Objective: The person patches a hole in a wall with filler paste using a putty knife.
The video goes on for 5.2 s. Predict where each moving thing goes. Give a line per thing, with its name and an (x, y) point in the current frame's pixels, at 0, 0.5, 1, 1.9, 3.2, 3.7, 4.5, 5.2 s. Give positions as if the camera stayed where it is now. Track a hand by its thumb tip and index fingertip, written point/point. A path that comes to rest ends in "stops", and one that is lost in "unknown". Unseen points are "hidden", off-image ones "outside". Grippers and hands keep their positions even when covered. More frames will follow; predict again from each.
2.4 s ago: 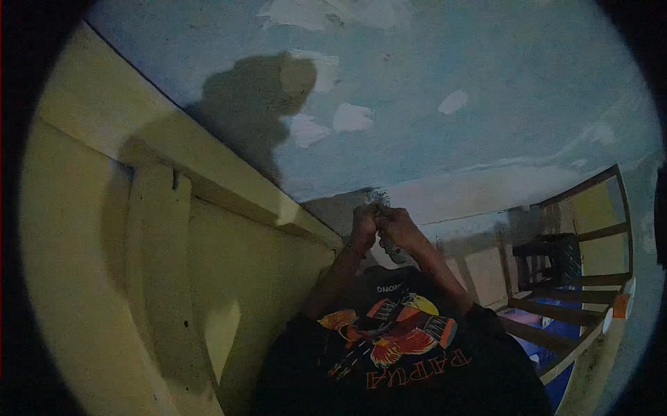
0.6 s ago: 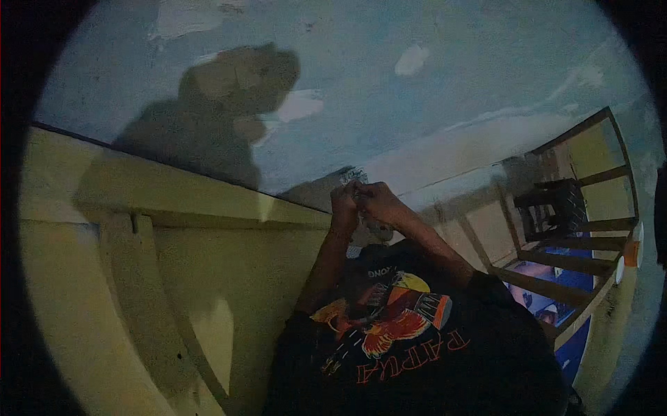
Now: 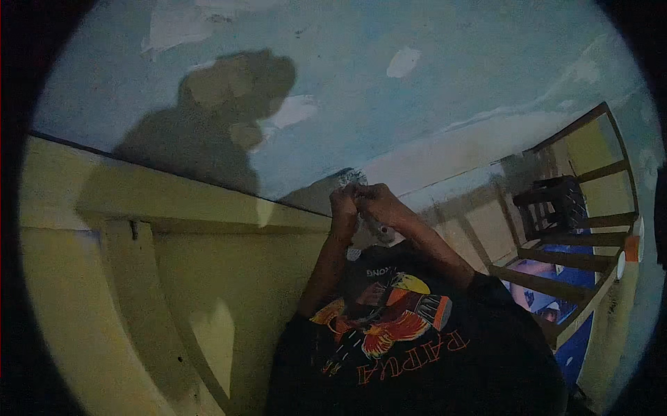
right hand: (359, 201)/(356, 196) (359, 201)/(355, 191) (360, 200)/(357, 197) (362, 198)/(356, 188) (380, 206)/(385, 202) (379, 207)/(382, 206) (379, 202)/(380, 199) (376, 203)/(379, 199)

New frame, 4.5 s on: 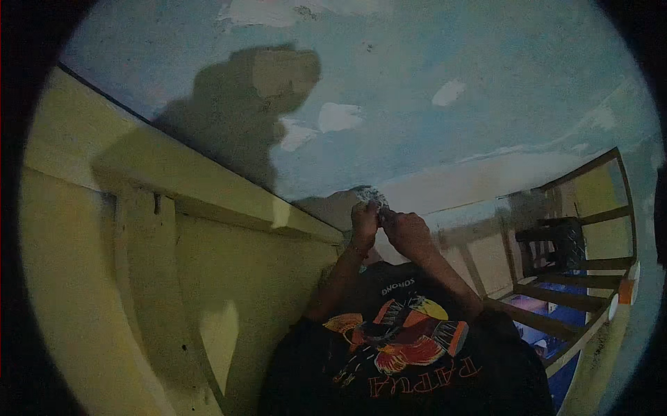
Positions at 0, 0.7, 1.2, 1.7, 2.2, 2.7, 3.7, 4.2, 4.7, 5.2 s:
paste-smeared metal putty knife: (376, 203) (371, 200) (377, 204) (368, 203) (372, 202) (375, 213) (380, 235) (387, 215) (392, 226) (394, 228)
left hand: (374, 200)/(373, 215) (370, 196)/(369, 216) (374, 204)/(371, 217) (364, 202)/(364, 216) (369, 204)/(369, 212) (430, 229)/(428, 234) (370, 210)/(374, 214) (375, 214)/(380, 224) (389, 221)/(390, 234) (392, 228)/(391, 238)
right hand: (388, 222)/(389, 219) (386, 222)/(389, 219) (384, 224)/(385, 219) (382, 225)/(384, 220) (381, 219)/(385, 216) (326, 187)/(331, 174) (347, 215)/(348, 205) (399, 248)/(401, 231) (408, 247)/(412, 244) (409, 250)/(410, 244)

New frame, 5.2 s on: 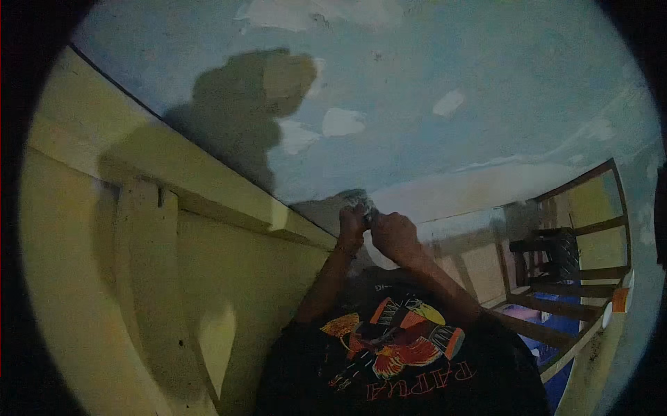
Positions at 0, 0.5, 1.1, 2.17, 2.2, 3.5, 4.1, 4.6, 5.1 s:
left hand: (364, 208)/(363, 218) (366, 213)/(360, 219) (364, 208)/(363, 216) (353, 205)/(353, 216) (354, 205)/(354, 216) (356, 206)/(357, 214) (362, 211)/(362, 218) (360, 203)/(363, 211) (368, 229)/(367, 218)
right hand: (378, 228)/(381, 223) (380, 227)/(382, 222) (371, 227)/(376, 222) (367, 228)/(374, 228) (366, 227)/(373, 228) (368, 228)/(374, 221) (378, 234)/(380, 224) (371, 221)/(375, 216) (359, 256)/(357, 238)

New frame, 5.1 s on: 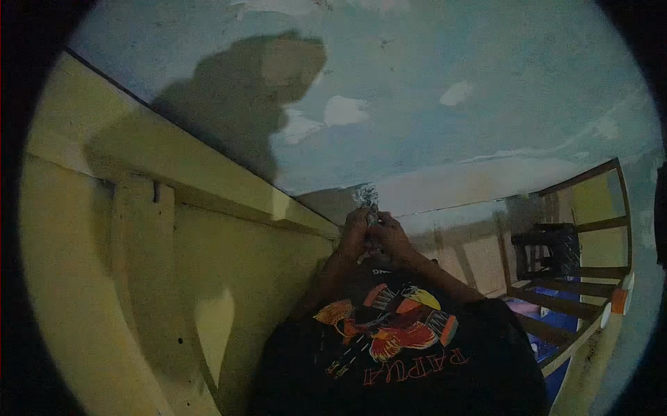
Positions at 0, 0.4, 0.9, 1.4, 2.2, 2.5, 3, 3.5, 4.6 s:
left hand: (376, 225)/(374, 213) (371, 216)/(371, 210) (372, 211)/(378, 211) (368, 205)/(372, 215) (369, 207)/(374, 215) (369, 208)/(370, 213) (366, 206)/(369, 214) (370, 207)/(368, 219) (369, 214)/(367, 218)
right hand: (367, 252)/(365, 233) (363, 243)/(365, 228) (365, 222)/(368, 218) (367, 221)/(366, 218) (368, 226)/(371, 219) (366, 228)/(366, 221) (363, 226)/(365, 222) (368, 232)/(364, 225) (375, 249)/(376, 233)

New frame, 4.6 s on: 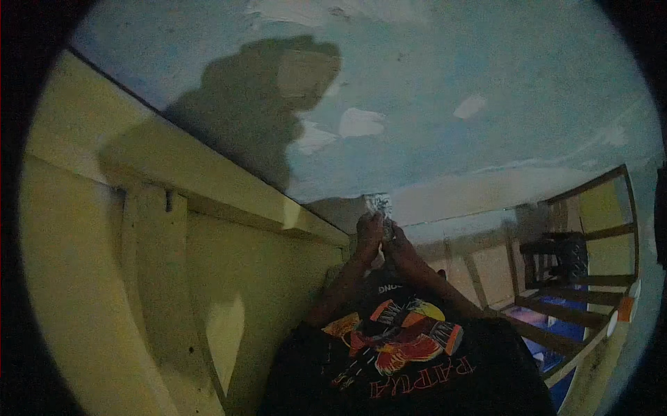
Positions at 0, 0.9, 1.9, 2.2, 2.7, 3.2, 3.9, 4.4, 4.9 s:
paste-smeared metal putty knife: (380, 210) (378, 206) (373, 214) (369, 212) stops
left hand: (380, 213)/(377, 217) (381, 212)/(382, 207) (368, 212)/(375, 218) (368, 213)/(372, 219) (363, 214)/(371, 218) (361, 213)/(371, 220) (364, 213)/(372, 218) (376, 218)/(374, 220) (370, 212)/(376, 221)
right hand: (384, 247)/(385, 232) (393, 238)/(391, 219) (383, 242)/(381, 222) (383, 243)/(382, 225) (380, 243)/(376, 223) (379, 237)/(379, 225) (380, 233)/(381, 222) (382, 236)/(384, 227) (383, 239)/(383, 224)

